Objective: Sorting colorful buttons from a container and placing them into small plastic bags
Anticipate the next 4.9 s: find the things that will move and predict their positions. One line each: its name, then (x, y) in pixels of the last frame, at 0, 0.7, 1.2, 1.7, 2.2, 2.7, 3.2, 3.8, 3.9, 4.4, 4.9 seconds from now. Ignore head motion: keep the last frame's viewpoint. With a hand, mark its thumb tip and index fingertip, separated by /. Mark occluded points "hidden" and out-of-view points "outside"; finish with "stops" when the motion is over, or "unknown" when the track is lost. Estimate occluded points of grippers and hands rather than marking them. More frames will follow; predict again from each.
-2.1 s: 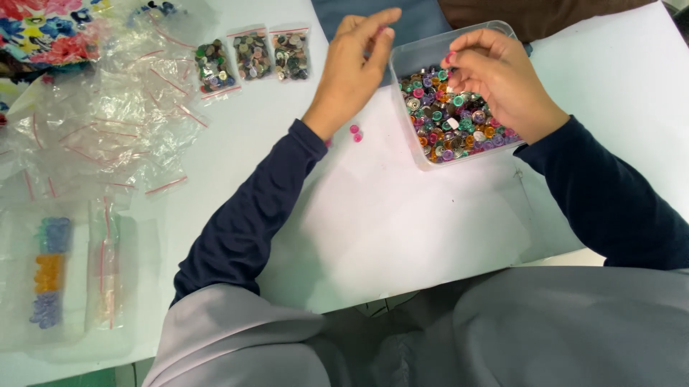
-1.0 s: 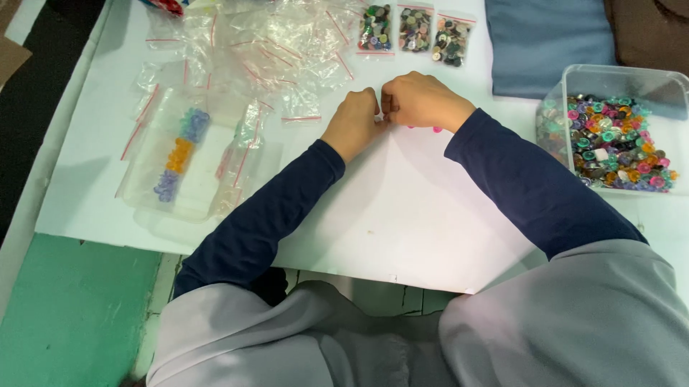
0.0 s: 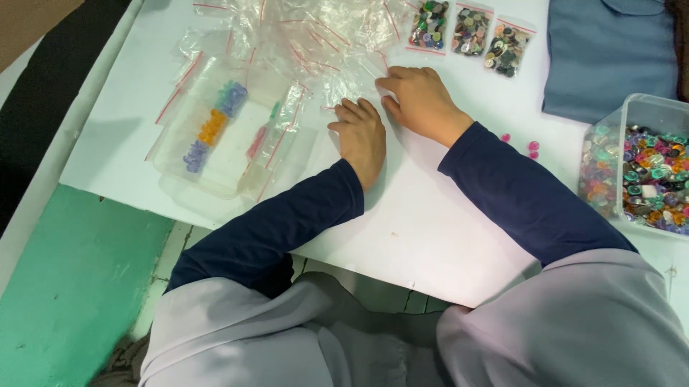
small clear zip bag: (371, 73) (429, 83) (485, 146) (488, 135) (456, 128) (453, 142) (449, 145) (450, 144) (449, 143) (443, 141) (439, 138)
left hand: (365, 123)/(359, 100) (431, 86)/(436, 66) (472, 152)/(462, 146) (480, 96)/(479, 105) (463, 90)/(453, 97) (454, 100)/(459, 109) (459, 111)/(456, 115) (456, 98)/(474, 115) (457, 101)/(454, 125) (465, 99)/(473, 121) (476, 104)/(470, 126)
right hand: (386, 98)/(379, 85) (447, 78)/(453, 48) (486, 108)/(486, 104) (491, 79)/(492, 78) (477, 98)/(483, 88) (472, 105)/(472, 105) (469, 118)/(470, 120) (476, 114)/(467, 113) (470, 120)/(465, 117) (473, 132)/(458, 126) (475, 128)/(460, 128)

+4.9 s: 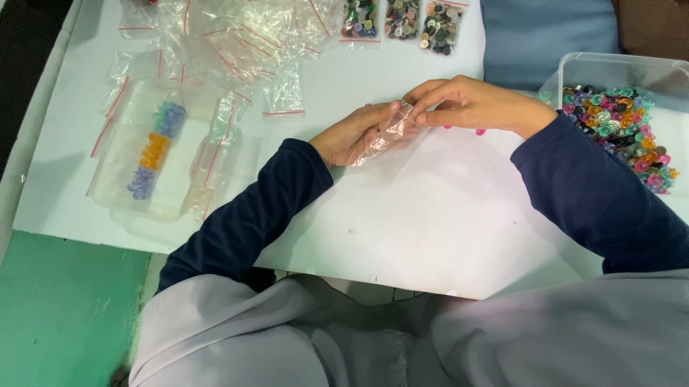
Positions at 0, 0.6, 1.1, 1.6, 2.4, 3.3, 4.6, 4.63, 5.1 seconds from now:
small clear zip bag: (384, 138) (386, 138) (381, 135) (371, 127) (365, 134) (379, 126) (384, 131) stops
pair of pink buttons: (447, 127) (447, 127) (447, 127) (447, 127) (447, 127) (447, 127) (447, 127) (447, 127) (439, 98)
left hand: (410, 100)/(411, 121) (391, 92)/(427, 120) (392, 104)/(416, 122) (374, 81)/(407, 104) (376, 93)/(403, 124) (379, 83)/(416, 98) (390, 94)/(423, 112) stops
right hand: (419, 122)/(406, 123) (417, 112)/(406, 115) (417, 135)/(402, 128) (424, 95)/(408, 66) (415, 124)/(409, 124) (430, 104)/(418, 95) (451, 103)/(439, 89) (450, 109)/(438, 96) (438, 107)/(437, 100)

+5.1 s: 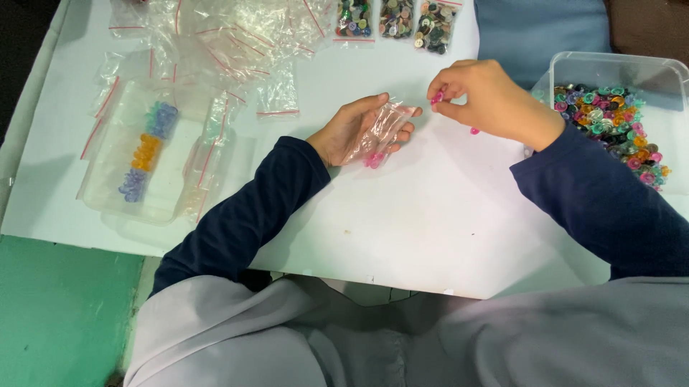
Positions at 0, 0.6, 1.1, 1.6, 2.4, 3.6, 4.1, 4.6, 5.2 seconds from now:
small clear zip bag: (380, 133) (381, 135) (380, 135) (381, 136) (380, 137) (433, 108) (443, 86) (430, 111) (498, 129)
pair of pink buttons: (475, 130) (475, 130) (476, 144) (443, 220) hidden (466, 63) (473, 45) hidden hidden
left hand: (386, 96)/(419, 114) (388, 99)/(419, 118) (387, 96)/(416, 117) (387, 96)/(414, 117) (389, 97)/(416, 118) (438, 62)/(479, 87) (455, 28)/(498, 53) (428, 64)/(475, 82) (510, 87)/(546, 114)
right hand: (434, 108)/(433, 100) (420, 97)/(412, 93) (471, 126)/(469, 124) (467, 166)/(460, 149) (419, 264)/(412, 267) (474, 60)/(478, 45) (485, 30)/(474, 30) (533, 46)/(531, 55) (561, 130)/(560, 124)

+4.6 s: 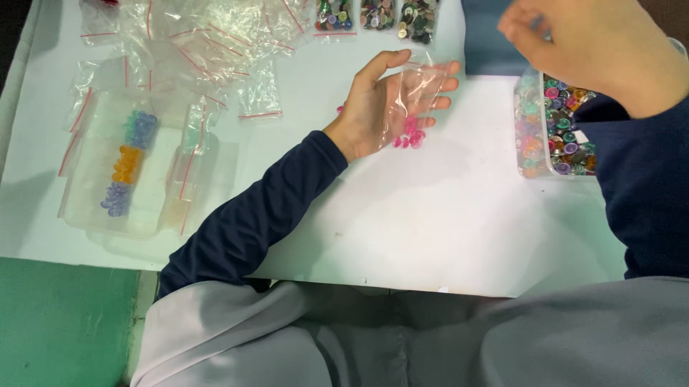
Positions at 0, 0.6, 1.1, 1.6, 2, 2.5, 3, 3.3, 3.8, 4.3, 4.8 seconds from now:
small clear zip bag: (412, 102) (484, 117) (479, 121) (425, 90) (361, 71) (349, 64) (357, 72) (374, 95) (395, 123) stops
pair of pink buttons: (340, 109) (340, 109) (340, 109) (340, 109) hidden hidden hidden (444, 38) (406, 67) (411, 79) hidden
single pink button: hidden (552, 105) (517, 86) hidden hidden hidden hidden hidden hidden hidden hidden
left hand: (406, 54)/(458, 69) (494, 72)/(534, 98) (490, 83)/(522, 114) (416, 42)/(466, 51) (333, 18)/(389, 16) (319, 18)/(377, 14) (330, 22)/(389, 24) (358, 48)/(406, 58) (399, 82)/(431, 102) (397, 82)/(424, 100) (400, 71)/(423, 90)
right hand: (518, 27)/(516, 38) (552, 113)/(551, 107) (518, 91)/(513, 83) (485, 65)/(479, 57) (398, 114)/(386, 88) (359, 132)/(336, 128) (388, 102)/(385, 86) (450, 45)/(451, 28) (412, 78)/(407, 58) (416, 84)/(408, 67) (435, 77)/(407, 90)

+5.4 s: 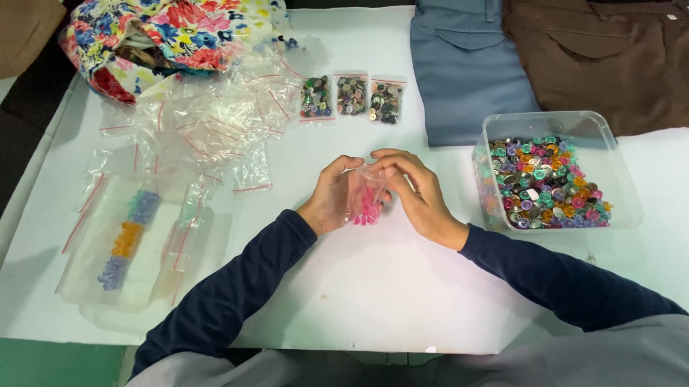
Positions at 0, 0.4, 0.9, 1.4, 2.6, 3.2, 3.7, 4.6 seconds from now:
small clear zip bag: (366, 197) (374, 185) (384, 172) (384, 173) (396, 175) (403, 176) stops
left hand: (363, 158)/(385, 176) (357, 165)/(394, 161) (391, 187)/(391, 179) (394, 191)/(389, 180) (378, 204)/(374, 200) (386, 202)/(384, 201) (388, 203)/(384, 198) (386, 201)/(385, 194)
right hand: (389, 168)/(374, 171) (387, 184)/(384, 159) (396, 180)/(394, 177) (391, 192)/(393, 184) (391, 194)/(390, 189) (396, 195)/(391, 186) (391, 191)/(386, 191) (393, 188)/(387, 187)

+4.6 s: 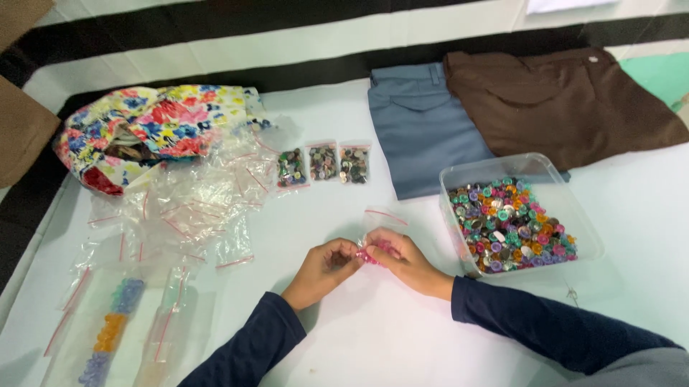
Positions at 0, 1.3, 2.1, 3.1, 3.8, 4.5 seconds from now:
small clear zip bag: (376, 236) (389, 242) (384, 242) (367, 232) (364, 241) (365, 232)
right hand: (368, 247)/(363, 247) (371, 247)/(366, 250) (367, 253)/(362, 245) (380, 240)/(374, 234) (376, 245)/(373, 243) (368, 262)/(368, 246)

